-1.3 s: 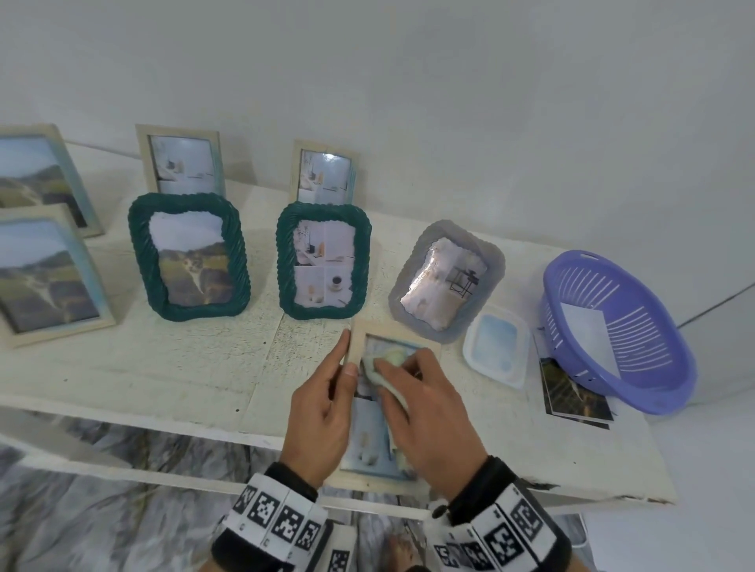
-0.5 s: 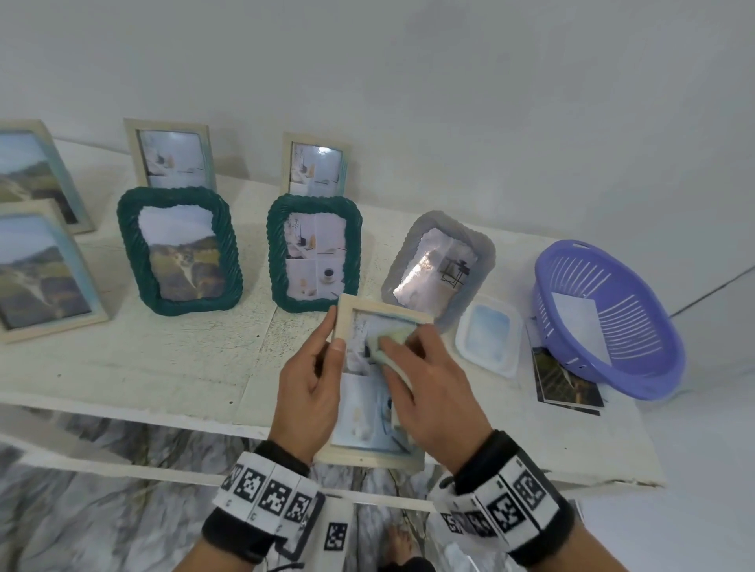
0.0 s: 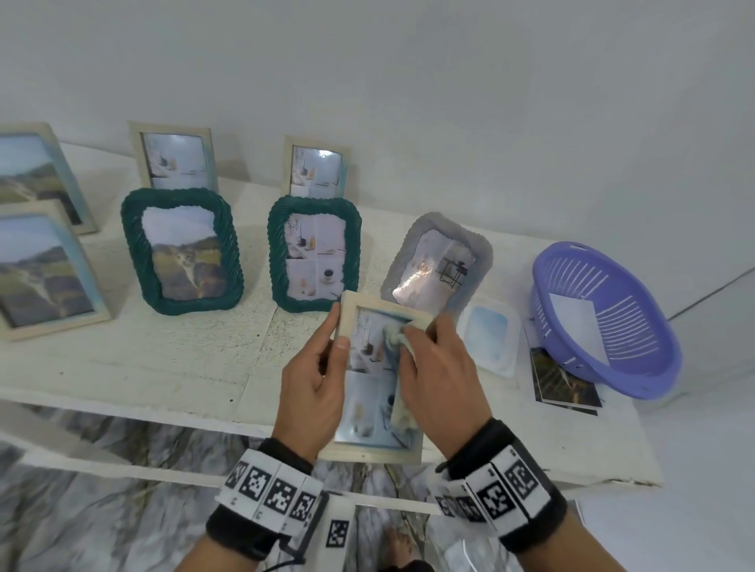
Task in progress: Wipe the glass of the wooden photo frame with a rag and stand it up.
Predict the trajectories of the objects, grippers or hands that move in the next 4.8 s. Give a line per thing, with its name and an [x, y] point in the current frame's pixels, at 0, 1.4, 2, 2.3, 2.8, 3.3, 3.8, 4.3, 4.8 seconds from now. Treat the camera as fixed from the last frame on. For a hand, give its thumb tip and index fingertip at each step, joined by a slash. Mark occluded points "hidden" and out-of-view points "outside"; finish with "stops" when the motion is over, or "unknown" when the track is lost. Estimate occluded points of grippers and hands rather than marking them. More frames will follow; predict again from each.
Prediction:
light wooden photo frame: [374, 379] [356, 355] [356, 358] [352, 350] [362, 357] [366, 363] [368, 361] [355, 359] [354, 358]
pale green rag: [399, 343] [384, 380] [385, 377] [389, 355] [390, 328] [382, 319] [387, 317] [404, 376] [525, 304]
left hand: [343, 339]/[336, 303] [315, 315]/[311, 284] [316, 323]/[313, 291] [312, 313]/[306, 281] [324, 318]/[320, 282] [320, 322]/[319, 287] [323, 320]/[322, 284] [314, 323]/[312, 290] [315, 322]/[314, 290]
right hand: [409, 358]/[405, 351] [398, 413]/[382, 399] [405, 393]/[389, 385] [397, 385]/[388, 372] [397, 346]/[393, 334] [384, 332]/[377, 319] [395, 333]/[387, 320] [415, 389]/[396, 368] [528, 316]/[532, 312]

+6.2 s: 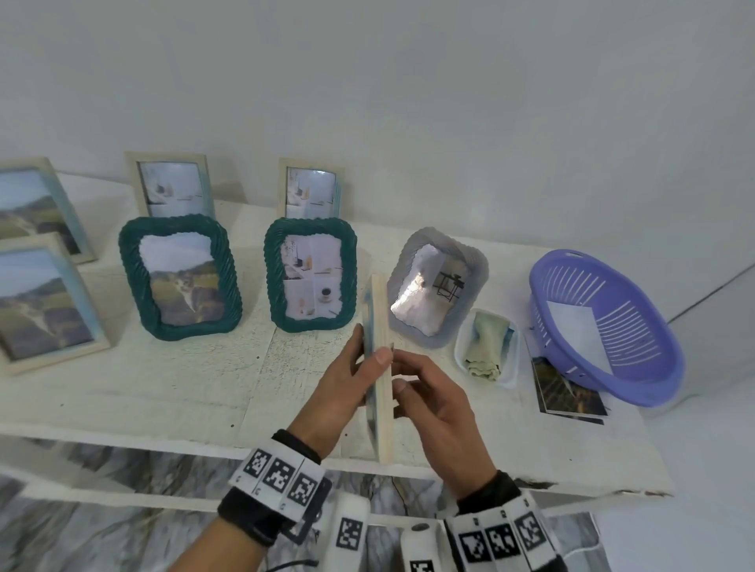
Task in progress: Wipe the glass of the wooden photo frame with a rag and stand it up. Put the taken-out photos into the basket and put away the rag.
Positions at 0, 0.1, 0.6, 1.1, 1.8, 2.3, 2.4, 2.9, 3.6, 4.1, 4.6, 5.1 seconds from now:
light wooden photo frame: [379, 368] [379, 367] [385, 356] [430, 338] [491, 126] [451, 181] [448, 194] [433, 215] stops
stack of printed photos: [567, 388] [567, 388] [567, 388] [567, 388] [567, 388] [567, 388] [567, 388] [567, 388] [567, 388] [567, 388] [569, 379] [552, 387]
purple plastic basket: [605, 328] [605, 328] [605, 328] [605, 328] [605, 328] [605, 328] [605, 328] [605, 328] [605, 328] [605, 328] [632, 316] [636, 313]
left hand: [396, 347]/[382, 320] [393, 343]/[399, 335] [396, 333]/[391, 311] [353, 264]/[407, 306] [452, 34]/[473, 112] [431, 128]/[442, 162] [430, 144]/[440, 174] [422, 168]/[420, 196] [446, 130]/[448, 134] [520, 306]/[520, 307] [557, 347]/[544, 330] [568, 371]/[551, 333]
right hand: [398, 378]/[385, 356] [387, 382]/[387, 355] [419, 357]/[408, 349] [492, 303]/[440, 306] [558, 108]/[537, 104] [493, 144]/[488, 145] [485, 156]/[482, 160] [464, 184]/[466, 183] [530, 209]/[525, 206] [575, 370]/[573, 341] [676, 352]/[654, 331] [700, 338]/[677, 313]

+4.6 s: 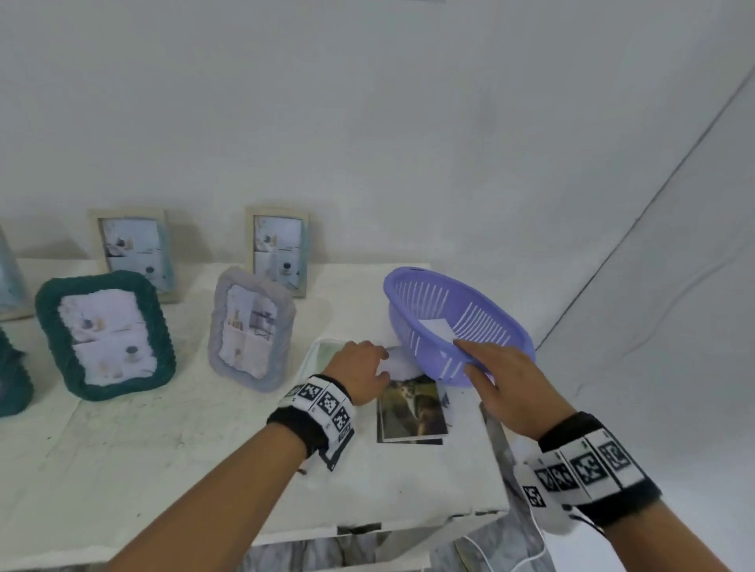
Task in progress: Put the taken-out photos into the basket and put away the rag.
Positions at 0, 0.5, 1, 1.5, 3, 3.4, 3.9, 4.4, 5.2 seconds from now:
stack of printed photos: [412, 401] [409, 410] [404, 483] [394, 516] [330, 446] [331, 439] [427, 365] [445, 346] [425, 363]
purple plastic basket: [458, 327] [462, 323] [456, 339] [450, 346] [450, 346] [450, 346] [450, 346] [446, 350] [436, 351]
left hand: [388, 371]/[384, 353] [414, 391]/[403, 353] [415, 459]/[401, 405] [392, 485]/[387, 427] [306, 443]/[310, 423] [315, 452]/[311, 415] [363, 369]/[365, 362] [397, 364]/[380, 334] [372, 348]/[364, 323]
right hand: [467, 364]/[456, 343] [493, 345]/[477, 321] [480, 411]/[464, 391] [450, 468]/[452, 463] [356, 460]/[354, 430] [356, 457]/[350, 442] [457, 382]/[452, 366] [461, 340]/[465, 330] [470, 334]/[467, 317]

